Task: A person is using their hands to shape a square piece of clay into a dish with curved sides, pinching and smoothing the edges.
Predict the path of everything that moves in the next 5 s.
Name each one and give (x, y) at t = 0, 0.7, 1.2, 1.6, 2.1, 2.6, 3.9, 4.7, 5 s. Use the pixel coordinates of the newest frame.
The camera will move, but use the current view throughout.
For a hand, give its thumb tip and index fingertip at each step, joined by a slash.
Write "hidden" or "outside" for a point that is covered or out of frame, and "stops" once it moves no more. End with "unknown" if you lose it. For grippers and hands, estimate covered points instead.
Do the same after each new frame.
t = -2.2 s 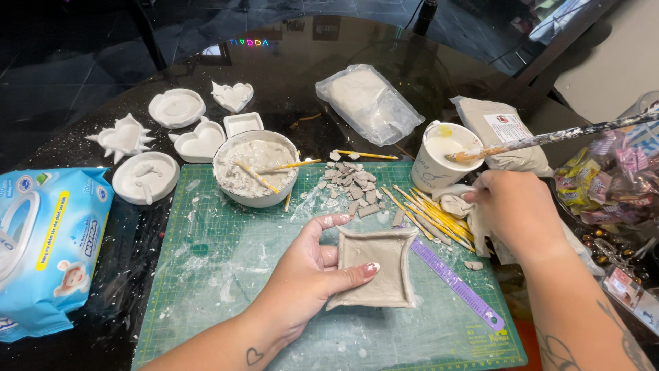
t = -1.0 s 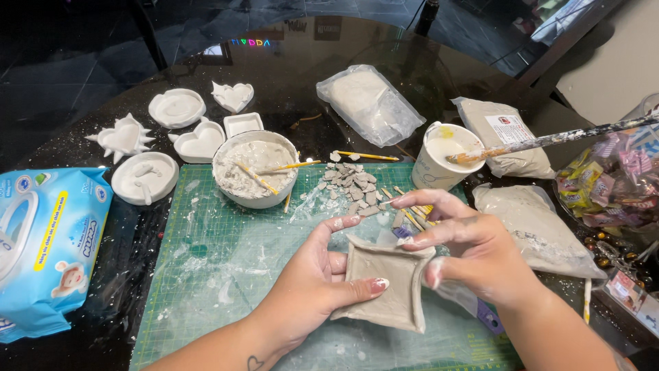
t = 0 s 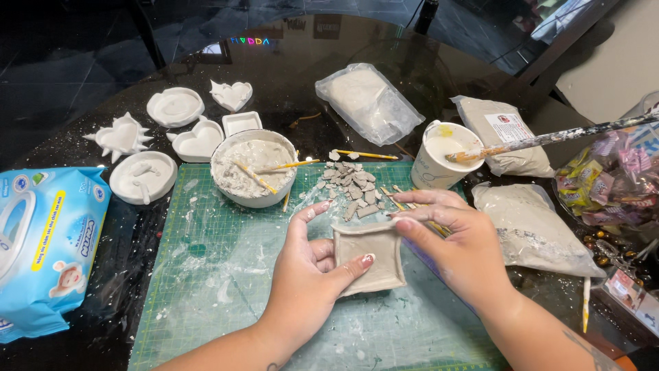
square gray clay dish: (370, 259) (377, 265) (382, 270) (351, 231) (334, 211) (328, 207) (332, 216) (352, 240) (353, 244)
clay-stained white wet wipe: hidden hidden hidden hidden hidden (437, 270) (463, 233) (511, 217) (513, 212)
left hand: (367, 260)/(330, 209) (375, 269)/(342, 210) (377, 271)/(348, 203) (347, 236)/(310, 184) (328, 217)/(292, 172) (321, 212)/(286, 169) (330, 222)/(294, 176) (352, 242)/(317, 191) (352, 245)/(318, 193)
right hand: (400, 225)/(395, 219) (431, 224)/(426, 210) (441, 233)/(419, 199) (469, 279)/(441, 276) outside (423, 268)/(431, 211) (504, 189)/(485, 196) (520, 170)/(483, 176) (489, 176)/(502, 178)

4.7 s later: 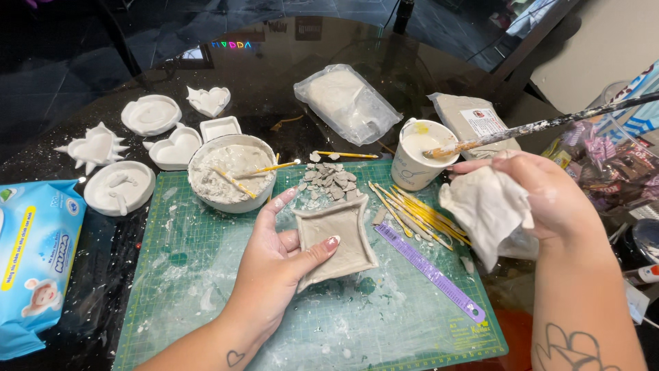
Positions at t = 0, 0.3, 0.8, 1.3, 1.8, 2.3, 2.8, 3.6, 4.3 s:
square gray clay dish: (334, 241) (335, 245) (343, 256) (343, 259) (344, 260) (347, 258) (362, 277) (356, 264) (353, 260)
clay-stained white wet wipe: (486, 209) (490, 204) (473, 192) (472, 170) (462, 190) (459, 184) stops
left hand: (332, 243)/(297, 194) (333, 246)/(298, 196) (343, 260)/(311, 201) (342, 262)/(311, 206) (344, 262)/(312, 206) (347, 260)/(313, 207) (358, 278)/(332, 209) (354, 267)/(317, 200) (353, 264)/(302, 194)
right hand: (494, 163)/(460, 171) (465, 171)/(477, 172) (441, 193)/(473, 197) (481, 200)/(453, 183) (428, 197)/(440, 189) (462, 191)/(464, 196) (398, 259)/(393, 239) (398, 268)/(387, 194) (380, 239)/(379, 220)

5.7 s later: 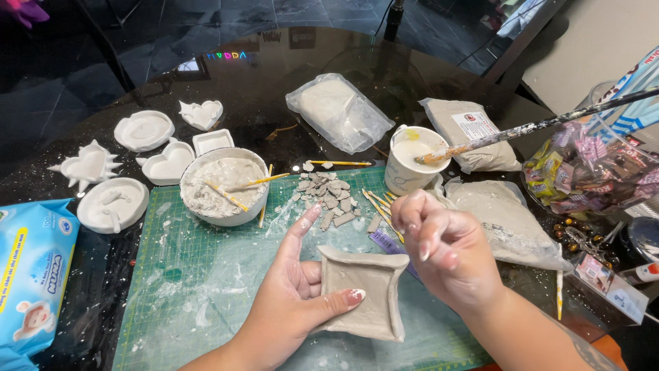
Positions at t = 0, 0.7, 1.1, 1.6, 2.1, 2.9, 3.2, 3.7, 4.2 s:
right hand: (443, 259)/(426, 257) (431, 265)/(416, 264) (393, 269)/(395, 264) (414, 254)/(408, 238) (407, 243)/(403, 263) (428, 241)/(418, 251) (400, 251)/(397, 264) (428, 243)/(413, 227) (410, 243)/(408, 261)

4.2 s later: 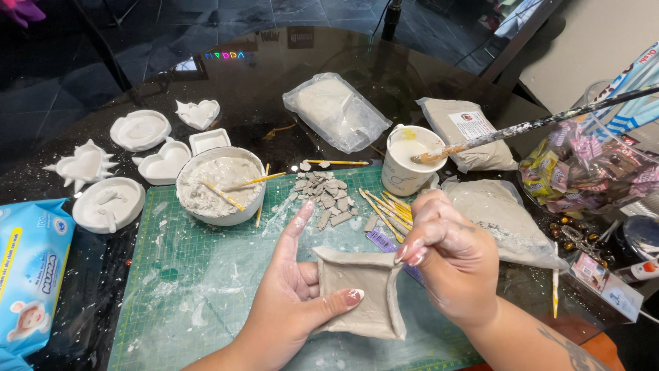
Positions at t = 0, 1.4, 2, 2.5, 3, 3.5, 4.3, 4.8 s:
square gray clay dish: (358, 293) (356, 285) (358, 287) (356, 284) (338, 264) (329, 252) (358, 278) (364, 287)
left hand: (356, 295)/(308, 208) (353, 287)/(302, 207) (355, 291)/(300, 206) (354, 287)/(297, 205) (339, 267)/(277, 208) (326, 256)/(281, 220) (353, 283)/(305, 215) (357, 290)/(307, 215)
right hand: (407, 242)/(406, 260) (405, 237)/(406, 246) (399, 249)/(399, 250) (390, 253)/(390, 245) (428, 188)/(408, 171) (375, 215)/(359, 196) (456, 276)/(377, 216) (409, 295)/(368, 257)

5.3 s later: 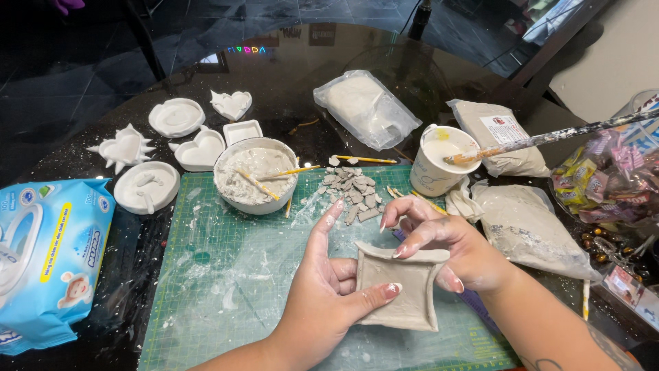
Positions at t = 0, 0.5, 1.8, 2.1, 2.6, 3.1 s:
square gray clay dish: (398, 285) (391, 279) (356, 241) (357, 239) (392, 273) (393, 277)
left hand: (393, 288)/(340, 208) (388, 282)/(335, 205) (359, 255)/(311, 213) (360, 252)/(313, 214) (392, 284)/(345, 216) (390, 289)/(345, 218)
right hand: (444, 285)/(402, 258) (517, 226)/(424, 202) (374, 243)/(384, 211) (422, 214)/(405, 178) (442, 269)/(400, 245) (434, 263)/(396, 245)

